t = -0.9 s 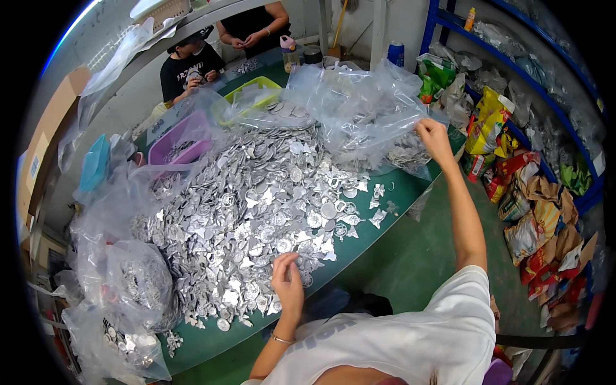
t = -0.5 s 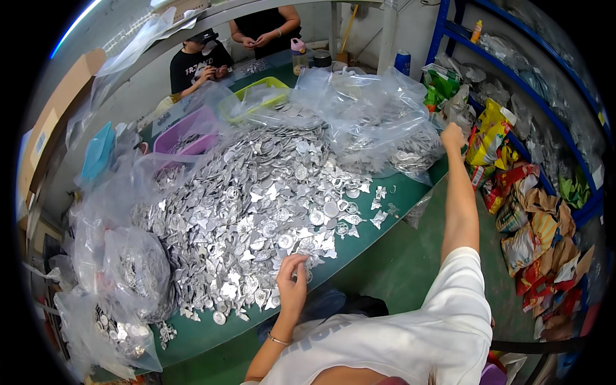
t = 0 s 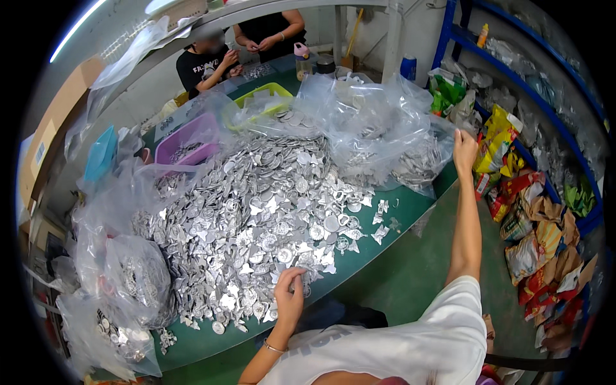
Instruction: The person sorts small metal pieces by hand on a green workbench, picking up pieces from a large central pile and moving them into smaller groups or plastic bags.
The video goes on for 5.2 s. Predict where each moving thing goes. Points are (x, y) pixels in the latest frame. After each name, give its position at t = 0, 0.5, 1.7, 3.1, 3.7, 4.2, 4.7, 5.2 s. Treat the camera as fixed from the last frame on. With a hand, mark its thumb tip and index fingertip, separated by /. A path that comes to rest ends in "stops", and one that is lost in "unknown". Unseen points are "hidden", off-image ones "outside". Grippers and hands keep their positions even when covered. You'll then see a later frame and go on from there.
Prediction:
small round silver metal piece: hidden hidden hidden hidden (319, 215) (324, 221) (330, 227) (335, 233)
left hand: (298, 277)/(303, 272) (301, 272)/(306, 267) (394, 160)/(398, 151) (313, 289)/(311, 271) (261, 293)/(253, 279) stops
right hand: (457, 130)/(457, 135) (456, 131)/(463, 129) (421, 183)/(437, 167) (319, 235)/(312, 227) (319, 210)/(317, 206) (283, 264)/(275, 255) (299, 251)/(295, 242) (323, 230)/(324, 229)

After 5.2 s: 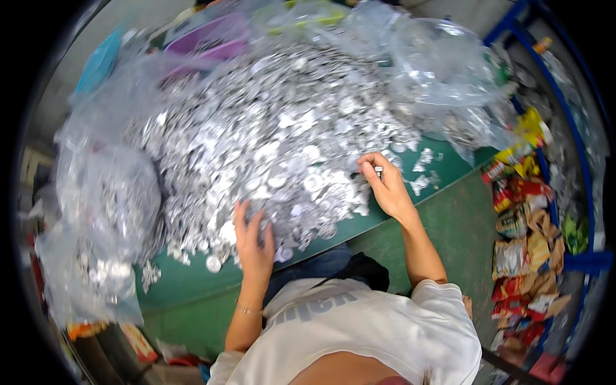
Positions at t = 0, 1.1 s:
left hand: (267, 226)/(263, 213) (280, 194)/(271, 170)
right hand: (366, 164)/(364, 163) (325, 160)/(324, 143)

